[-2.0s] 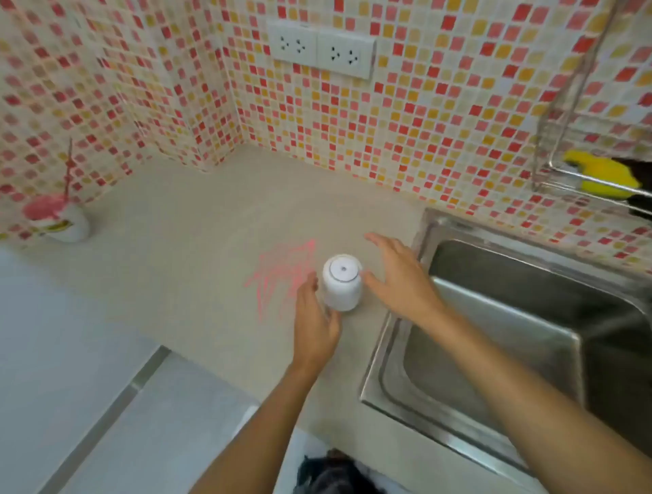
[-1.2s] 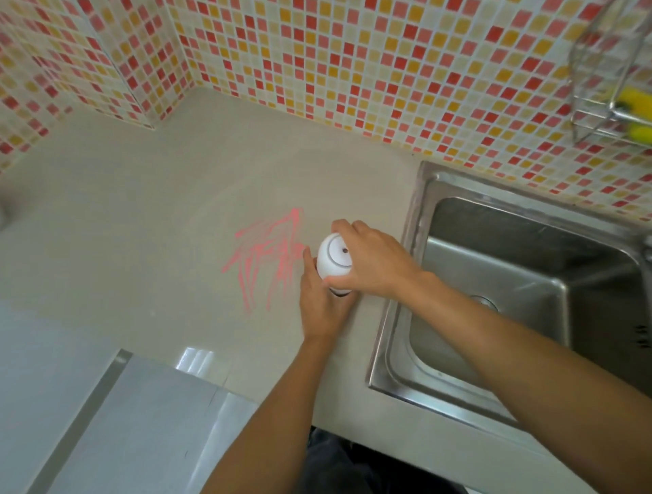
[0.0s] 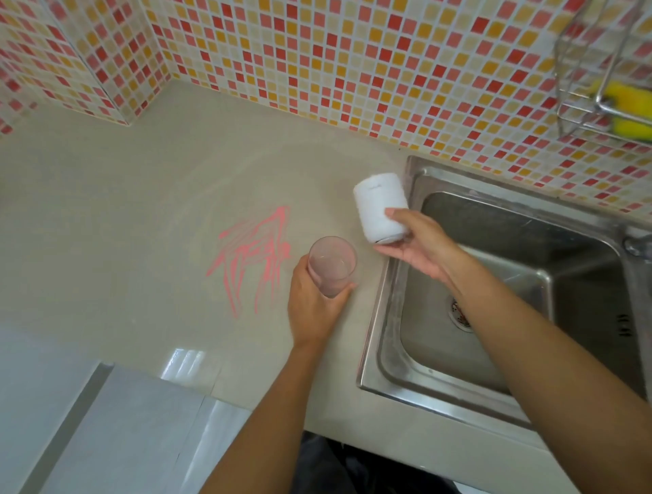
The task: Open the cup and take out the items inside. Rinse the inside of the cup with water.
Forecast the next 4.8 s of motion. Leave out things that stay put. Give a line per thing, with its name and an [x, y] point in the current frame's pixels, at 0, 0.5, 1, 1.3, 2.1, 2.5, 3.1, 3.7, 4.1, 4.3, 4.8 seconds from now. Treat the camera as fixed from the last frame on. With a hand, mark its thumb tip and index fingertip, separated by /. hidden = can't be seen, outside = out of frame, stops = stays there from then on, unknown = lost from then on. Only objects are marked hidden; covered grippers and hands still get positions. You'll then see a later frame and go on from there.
white cylindrical cup lid: [382, 208] [366, 227] [355, 231] stops
clear plastic cup: [331, 265] [329, 264] [374, 288] [455, 316] [467, 319] [553, 303] outside outside outside outside [646, 276]
chrome tap knob: [638, 247] [638, 247] [638, 247] [638, 247] [638, 247] [638, 247] [651, 255] outside outside outside outside
left hand: [355, 282]/[309, 254] [355, 279]/[309, 252] [396, 307]/[357, 264] [450, 335]/[449, 302] [441, 322]/[475, 292] [551, 324]/[547, 273] outside outside outside outside outside/[637, 255]
right hand: [385, 216]/[388, 215] [346, 255]/[372, 214] [439, 335]/[470, 305] [507, 361]/[527, 347] [505, 372]/[518, 355] [639, 310]/outside outside outside outside outside outside

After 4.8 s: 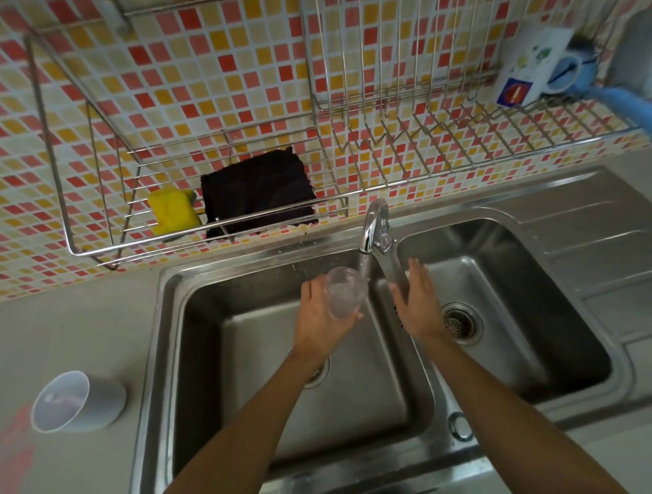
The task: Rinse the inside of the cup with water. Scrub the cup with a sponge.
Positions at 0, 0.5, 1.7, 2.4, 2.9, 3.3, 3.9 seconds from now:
clear plastic cup: [343, 292] [331, 338] [234, 343] [147, 358] [174, 330] [209, 324] [231, 307]
yellow sponge: [173, 212] [173, 212] [173, 212] [121, 207] [205, 332] [236, 323] [254, 316]
left hand: [363, 315]/[330, 277] [324, 359]/[317, 317] [240, 370]/[212, 333] [150, 377]/[126, 338] [171, 359]/[160, 310] [204, 353]/[202, 301] [233, 334]/[228, 285]
right hand: [392, 285]/[412, 261] [401, 310]/[404, 292] [234, 267]/[222, 255] [101, 230]/[68, 183] [208, 355]/[176, 345] [250, 347]/[222, 340] [262, 334]/[246, 325]

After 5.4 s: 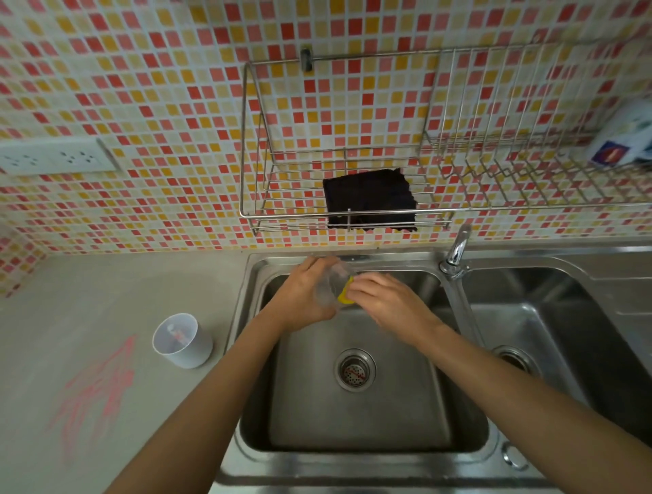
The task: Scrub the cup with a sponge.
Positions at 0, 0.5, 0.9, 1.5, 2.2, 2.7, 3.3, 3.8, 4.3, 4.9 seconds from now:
clear plastic cup: [334, 285] [336, 280] [337, 285] [335, 292] [344, 287] [346, 296] [341, 292] [337, 294] [346, 291] [336, 282]
yellow sponge: [346, 292] [337, 299] [346, 308] [345, 304] [353, 288] [351, 301] [350, 302] [343, 306] [351, 291] [343, 290]
left hand: [339, 309]/[339, 257] [341, 299]/[334, 256] [334, 306]/[340, 261] [333, 318]/[340, 265] [355, 305]/[349, 264] [342, 317]/[352, 272] [341, 320]/[346, 266] [340, 321]/[339, 271] [344, 311]/[350, 263] [347, 310]/[332, 254]
right hand: [364, 311]/[348, 299] [352, 302]/[334, 293] [352, 306]/[337, 299] [355, 318]/[343, 309] [365, 305]/[350, 300] [363, 318]/[344, 315] [361, 317]/[348, 309] [357, 316]/[337, 309] [366, 306]/[347, 296] [355, 306]/[340, 293]

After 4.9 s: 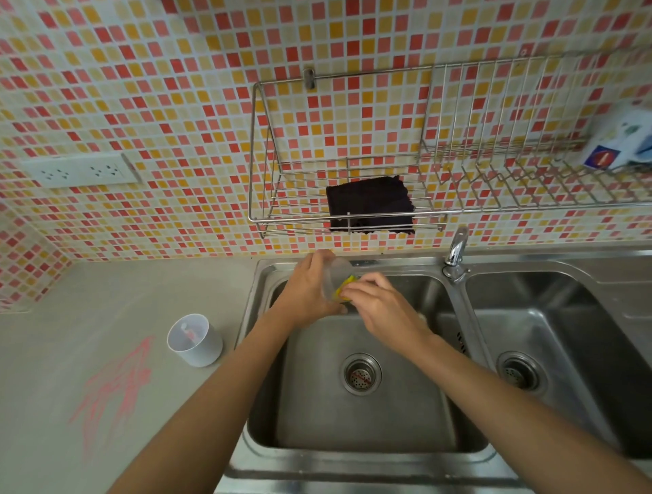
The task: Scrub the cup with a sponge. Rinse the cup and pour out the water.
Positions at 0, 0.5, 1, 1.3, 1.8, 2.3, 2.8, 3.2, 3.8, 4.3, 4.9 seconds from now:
clear plastic cup: [338, 282] [331, 291] [315, 294] [300, 298] [287, 296] [287, 299] [382, 313] [437, 292] [445, 293] [444, 305] [437, 303]
yellow sponge: [344, 290] [340, 288] [324, 303] [319, 279] [297, 198] [310, 206] stops
left hand: [348, 309]/[335, 256] [332, 316]/[331, 270] [318, 320]/[316, 271] [302, 321]/[296, 271] [292, 317]/[284, 269] [294, 324]/[284, 274] [396, 342]/[379, 295] [448, 320]/[436, 277] [464, 317]/[444, 283] [461, 328]/[441, 295] [454, 325]/[434, 288]
right hand: [356, 305]/[342, 293] [354, 308]/[337, 297] [338, 320]/[318, 311] [318, 271]/[311, 261] [299, 187]/[299, 188] [287, 196]/[284, 185] [447, 319]/[455, 295] [460, 279]/[461, 264] [456, 288]/[440, 273] [458, 296]/[439, 278] [448, 288]/[439, 277]

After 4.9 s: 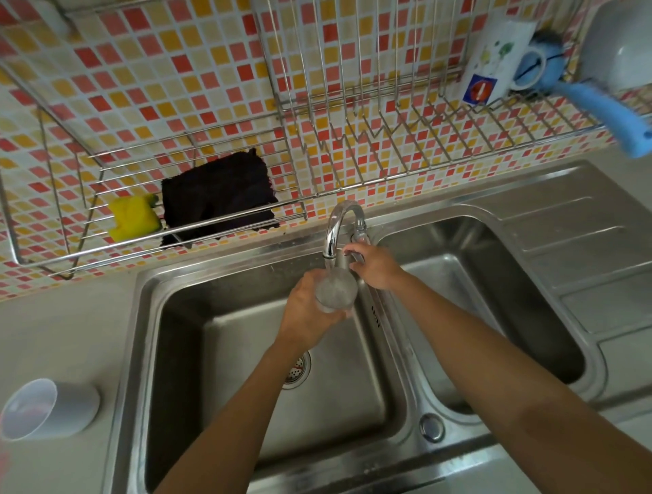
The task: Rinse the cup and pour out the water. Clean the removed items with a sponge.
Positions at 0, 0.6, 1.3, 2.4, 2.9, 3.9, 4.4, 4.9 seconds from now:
clear plastic cup: [335, 290] [330, 290] [325, 298] [263, 334] [86, 458] outside stops
small pink-stained white stick: [32, 410] [32, 410] [32, 410] [32, 410] [32, 410] [32, 410] [28, 413] [1, 405]
left hand: [353, 314]/[329, 275] [350, 314]/[323, 274] [340, 320]/[316, 280] [283, 356]/[299, 324] [118, 462]/[50, 453] outside [5, 409]/[22, 400] outside
right hand: [353, 263]/[343, 252] [360, 237]/[361, 243] [377, 295]/[386, 273] [391, 332]/[387, 301] [270, 397]/[272, 364] [6, 457]/[34, 387] [7, 457]/[38, 386] [17, 459]/[48, 372]

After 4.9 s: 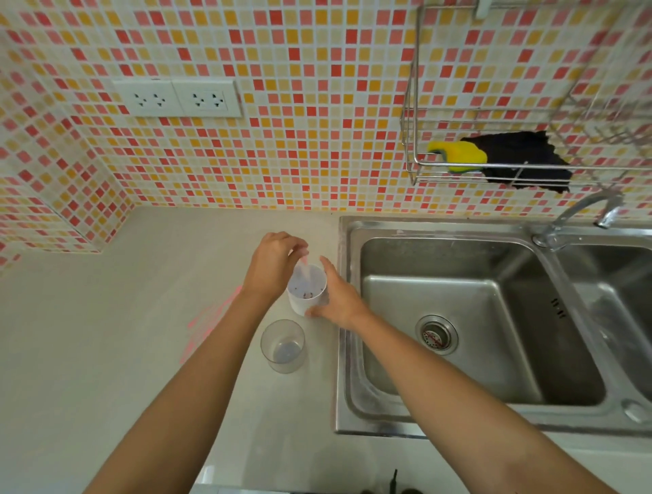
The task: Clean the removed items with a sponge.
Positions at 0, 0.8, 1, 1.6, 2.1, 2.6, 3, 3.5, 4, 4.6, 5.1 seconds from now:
small pink-stained white stick: [305, 267] [386, 225] [386, 233] [471, 237] [477, 255] [481, 251] [489, 247] [475, 242] [485, 256] [497, 244] [489, 244]
yellow sponge: [458, 156] [441, 148] [451, 122] [495, 224] [505, 263] [504, 257] [498, 242] [496, 248] [503, 255] [513, 235] [513, 246]
left hand: [300, 247]/[302, 245] [369, 217]/[371, 212] [367, 223]/[369, 215] [466, 232]/[471, 233] [488, 253]/[489, 254] [492, 247]/[488, 250] [505, 247]/[501, 242] [484, 238]/[488, 250] [492, 259]/[494, 251] [498, 240]/[497, 239] [503, 241]/[501, 245]
right hand: [301, 312]/[322, 258] [448, 159]/[444, 147] [456, 124]/[448, 107] [500, 239]/[499, 214] [503, 274]/[502, 245] [493, 269]/[497, 244] [502, 256]/[496, 244] [491, 262]/[495, 238] [502, 263]/[498, 253] [519, 253]/[517, 231] [513, 263]/[513, 239]

